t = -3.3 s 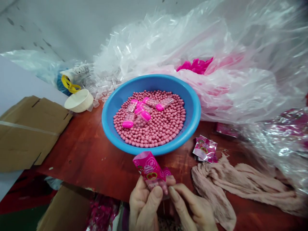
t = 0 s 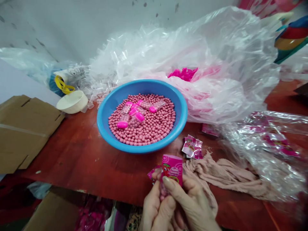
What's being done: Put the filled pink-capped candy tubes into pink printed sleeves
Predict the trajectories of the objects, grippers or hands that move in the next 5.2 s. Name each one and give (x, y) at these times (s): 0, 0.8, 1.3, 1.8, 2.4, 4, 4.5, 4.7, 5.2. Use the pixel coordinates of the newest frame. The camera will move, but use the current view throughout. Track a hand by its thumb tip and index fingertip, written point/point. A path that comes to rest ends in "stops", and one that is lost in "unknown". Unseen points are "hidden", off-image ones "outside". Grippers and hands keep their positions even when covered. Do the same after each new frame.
candy tube in pink printed sleeve: (172, 173) (172, 176) (181, 180) (186, 184) (182, 183) (100, 158) (90, 157) (93, 150) (96, 145)
right hand: (166, 176)/(160, 174) (193, 195)/(188, 176) (201, 181)/(197, 177) unknown

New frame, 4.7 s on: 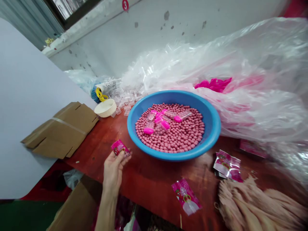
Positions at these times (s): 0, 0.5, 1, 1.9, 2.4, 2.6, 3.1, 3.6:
pink printed sleeve: (186, 196) (186, 196) (186, 196) (183, 201) (170, 195) (159, 177) (151, 157) (134, 143)
left hand: (125, 148)/(124, 148) (156, 177)/(155, 171) (205, 192)/(211, 187) (185, 192)/(189, 206) (170, 193)/(174, 201) (159, 172)/(164, 178) (153, 159)/(153, 155) (132, 135)/(133, 136)

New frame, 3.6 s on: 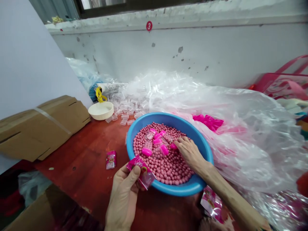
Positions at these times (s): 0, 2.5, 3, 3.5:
pink printed sleeve: (141, 172) (152, 163) (154, 162) (158, 162)
pink-capped candy tube: (177, 144) hidden hidden (172, 191)
left hand: (140, 163)/(138, 161) (153, 160)/(152, 160) (160, 165)/(156, 160) (166, 171)/(161, 163)

